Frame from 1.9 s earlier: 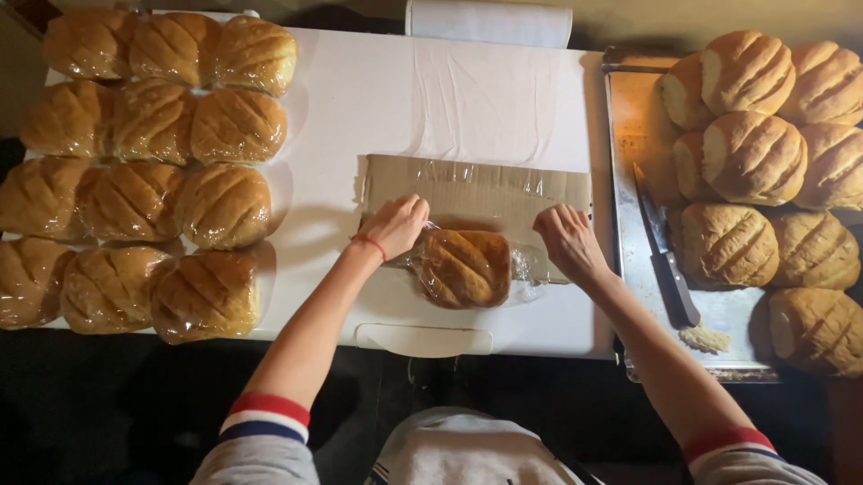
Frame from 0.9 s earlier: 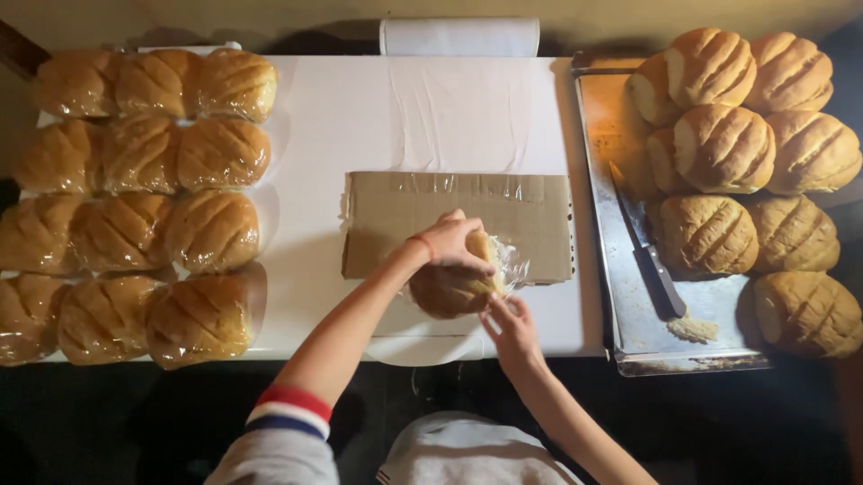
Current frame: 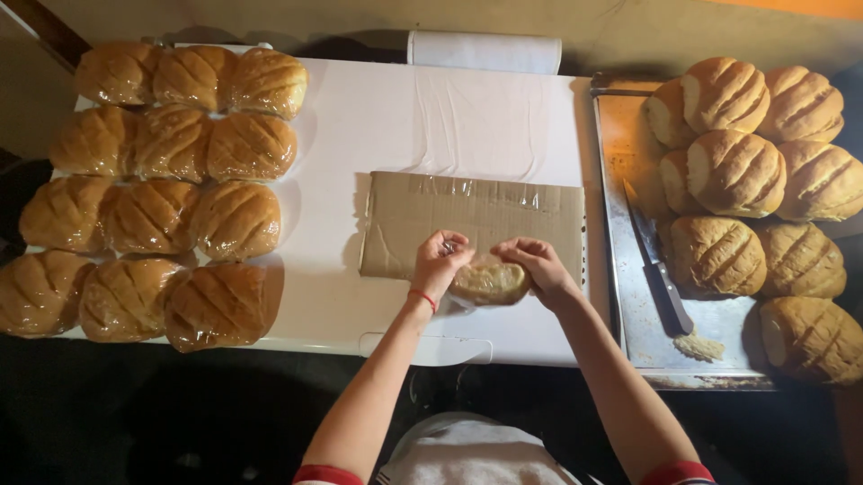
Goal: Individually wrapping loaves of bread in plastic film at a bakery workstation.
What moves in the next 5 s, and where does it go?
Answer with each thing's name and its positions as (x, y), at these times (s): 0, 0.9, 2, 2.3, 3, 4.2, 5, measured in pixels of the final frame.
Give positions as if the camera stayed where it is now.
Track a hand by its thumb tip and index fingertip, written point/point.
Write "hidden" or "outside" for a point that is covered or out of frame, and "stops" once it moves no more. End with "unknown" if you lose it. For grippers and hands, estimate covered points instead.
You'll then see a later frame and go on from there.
round scored bread loaf in plastic film: (488, 282) (472, 257) (486, 272) (485, 280) (500, 263) (497, 258) (499, 253)
left hand: (471, 249)/(466, 244) (476, 265)/(449, 233) (465, 241)/(461, 243) (456, 231)/(451, 229) (508, 282)/(500, 248) (506, 272)/(494, 235) (494, 253)/(497, 236)
right hand: (504, 247)/(497, 250) (536, 249)/(515, 237) (508, 244)/(498, 244) (501, 303)/(515, 242) (541, 244)/(552, 227) (507, 245)/(512, 236) (522, 270)/(527, 191)

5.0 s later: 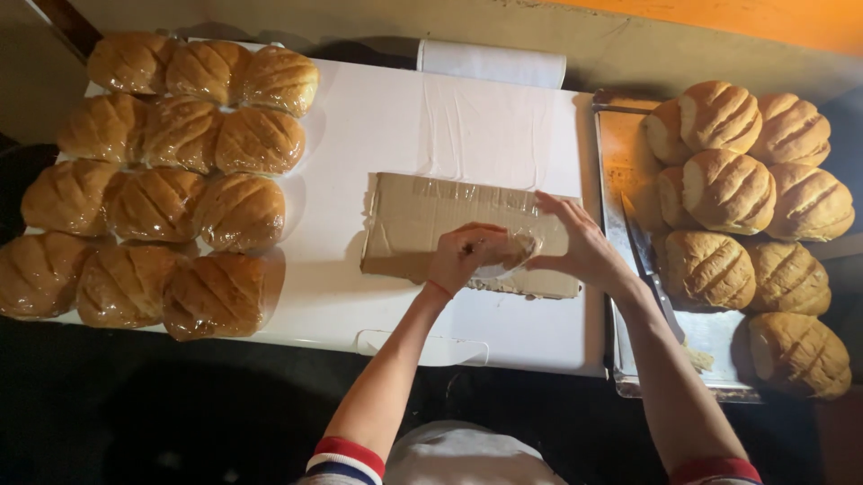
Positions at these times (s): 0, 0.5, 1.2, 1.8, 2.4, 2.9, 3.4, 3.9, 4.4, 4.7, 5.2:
round scored bread loaf in plastic film: (504, 252) (508, 250) (491, 264) (477, 270) (499, 262) (464, 256) (359, 228) (162, 125) (136, 74) (144, 76) (87, 64)
left hand: (499, 252)/(503, 236) (501, 234)/(500, 229) (493, 239)/(492, 243) (481, 232)/(481, 239) (455, 243)/(459, 222) (432, 263)/(437, 233) (305, 240)/(319, 220) (159, 132)/(156, 132) (121, 78)/(120, 80) (146, 83)/(143, 87) (160, 84)/(153, 76)
right hand: (526, 268)/(535, 191) (538, 221)/(524, 222) (521, 242)/(511, 238) (470, 299)/(486, 233) (517, 246)/(534, 223) (512, 236)/(500, 227) (404, 210)/(400, 198) (235, 109)/(243, 105) (204, 61)/(230, 66) (195, 67)/(216, 55) (285, 122)/(296, 107)

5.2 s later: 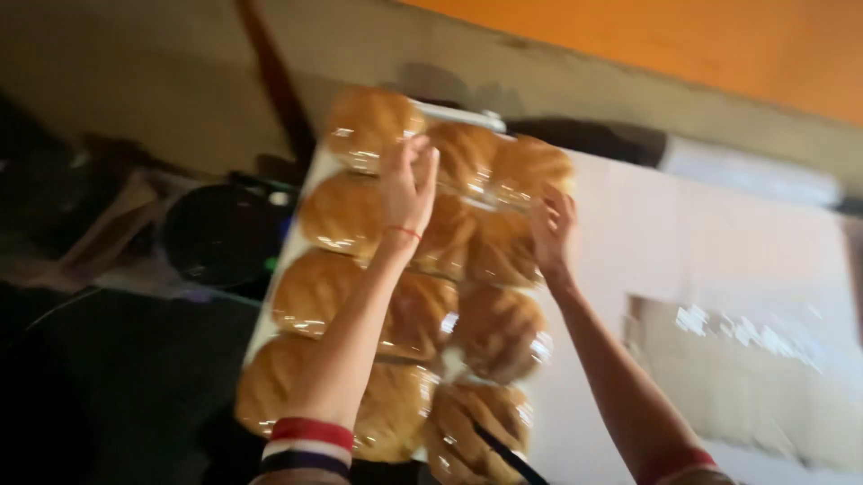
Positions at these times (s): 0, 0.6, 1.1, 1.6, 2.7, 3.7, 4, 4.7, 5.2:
sheet of clear plastic film: (748, 276) (663, 256) (684, 246) (698, 263) (761, 436) (763, 420) stops
left hand: (435, 150)/(419, 136) (609, 261)/(571, 247) (601, 237)/(589, 242) (608, 243)/(595, 257) outside outside outside outside outside
right hand: (537, 201)/(544, 183) (728, 309)/(744, 325) (751, 285)/(742, 293) (754, 299)/(737, 311) outside outside outside outside outside

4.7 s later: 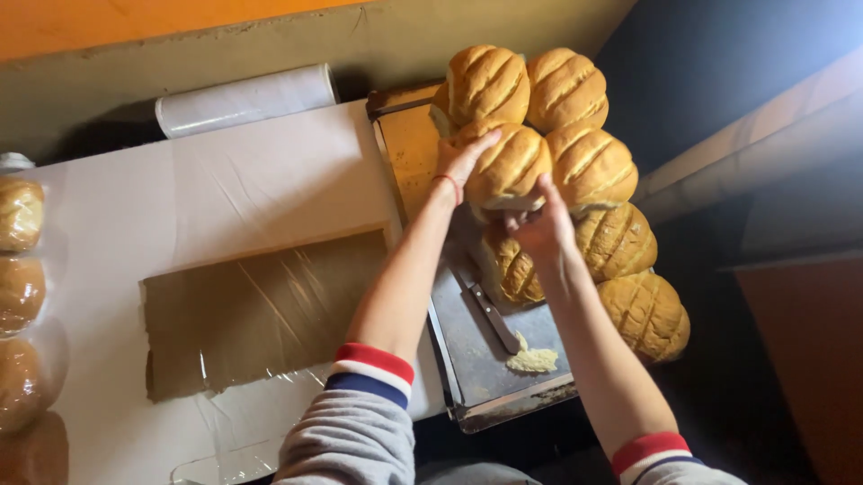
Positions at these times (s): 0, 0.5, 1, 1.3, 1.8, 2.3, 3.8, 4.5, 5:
round scored bread loaf: (593, 170) (570, 193) (574, 194) (575, 198) (610, 245) (466, 273) (297, 282) stops
round scored bread loaf: (507, 167) (490, 190) (489, 187) (499, 183) (505, 196) (478, 189) stops
sheet of clear plastic film: (276, 303) (276, 303) (276, 303) (276, 303) (276, 303) (276, 303) (321, 334) (326, 341) (279, 364)
left hand: (500, 134)/(474, 124) (485, 171)/(462, 157) (466, 164)/(485, 157) (463, 167)/(489, 156) (479, 186)/(462, 178) (444, 257)/(444, 211) (265, 377)/(242, 380) (288, 381)/(265, 371) outside/(235, 460)
right hand: (548, 177)/(536, 185) (606, 163)/(604, 165) (610, 172)/(579, 169) (605, 199)/(576, 182) (657, 261)/(635, 230) (494, 221)/(477, 202) (425, 344)/(439, 344) (404, 369)/(411, 357) (427, 400)/(423, 355)

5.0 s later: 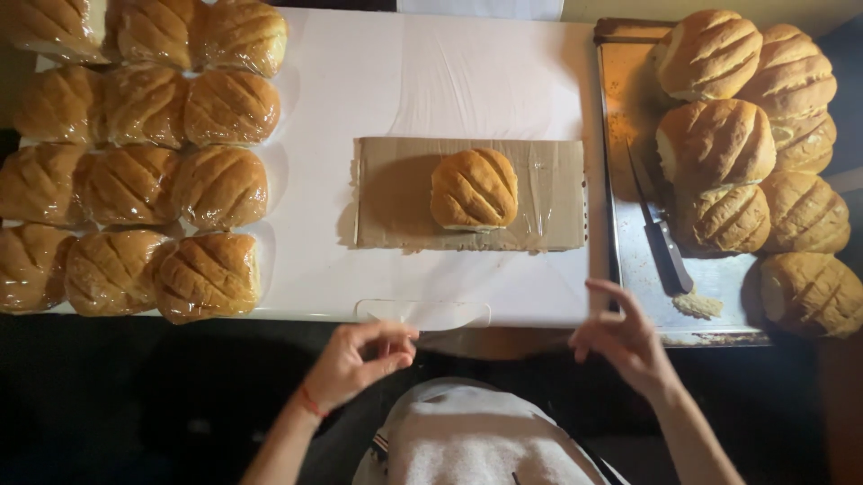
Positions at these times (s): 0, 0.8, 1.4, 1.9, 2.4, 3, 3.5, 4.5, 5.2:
round scored bread loaf: (475, 189) (475, 189) (475, 189) (469, 209) (479, 202) (486, 201) (491, 208) (485, 209) (486, 200)
sheet of clear plastic film: (479, 256) (483, 181) (484, 192) (481, 203) (487, 201) (498, 200) stops
left hand: (406, 358)/(414, 331) (434, 124)/(430, 124) (435, 135)/(431, 151) (422, 171)/(429, 183) (440, 179)/(431, 189) (488, 187)/(480, 171) (497, 183)/(495, 182) (464, 168)/(463, 177) (502, 175)/(475, 172)
right hand: (584, 335)/(584, 294) (541, 106)/(541, 112) (521, 129)/(521, 140) (522, 178)/(520, 179) (542, 177)/(526, 191) (542, 198)/(537, 190) (540, 155)/(534, 153) (526, 166)/(522, 164) (520, 157)/(516, 164)

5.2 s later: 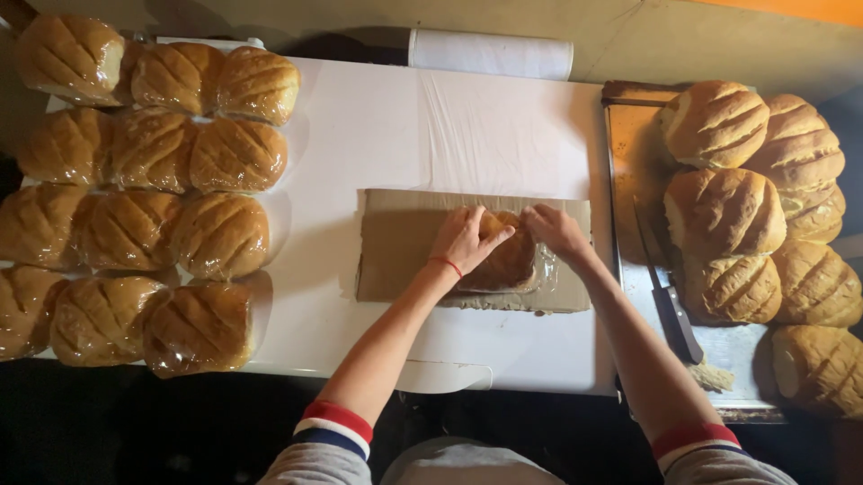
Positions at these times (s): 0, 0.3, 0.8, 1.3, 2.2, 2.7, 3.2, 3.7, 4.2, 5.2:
round scored bread loaf: (494, 252) (491, 251) (487, 251) (488, 254) (475, 254) (476, 257) (471, 274) stops
dark-handled knife: (663, 291) (663, 291) (659, 283) (669, 282) (498, 181) (637, 220) (661, 284) (663, 293) stops
sheet of clear plastic film: (502, 251) (499, 250) (505, 246) (504, 248) (482, 243) (490, 248) (485, 260) (479, 258) (481, 261) (480, 274)
left hand: (512, 231)/(484, 224) (508, 227)/(488, 218) (519, 238)/(510, 212) (516, 244)/(507, 216) (516, 258)/(501, 220) (517, 261)/(505, 226) (516, 277)/(497, 239) (434, 217)/(432, 197) (427, 221)/(428, 222) (483, 255)/(474, 223)
right hand: (529, 211)/(523, 216) (532, 221)/(524, 222) (667, 298)/(678, 283) (671, 309)/(682, 293) (525, 187)/(472, 176) (729, 222)/(663, 187) (666, 315)/(662, 281) (539, 230)/(542, 212) (531, 232)/(535, 226) (545, 324)/(537, 325)

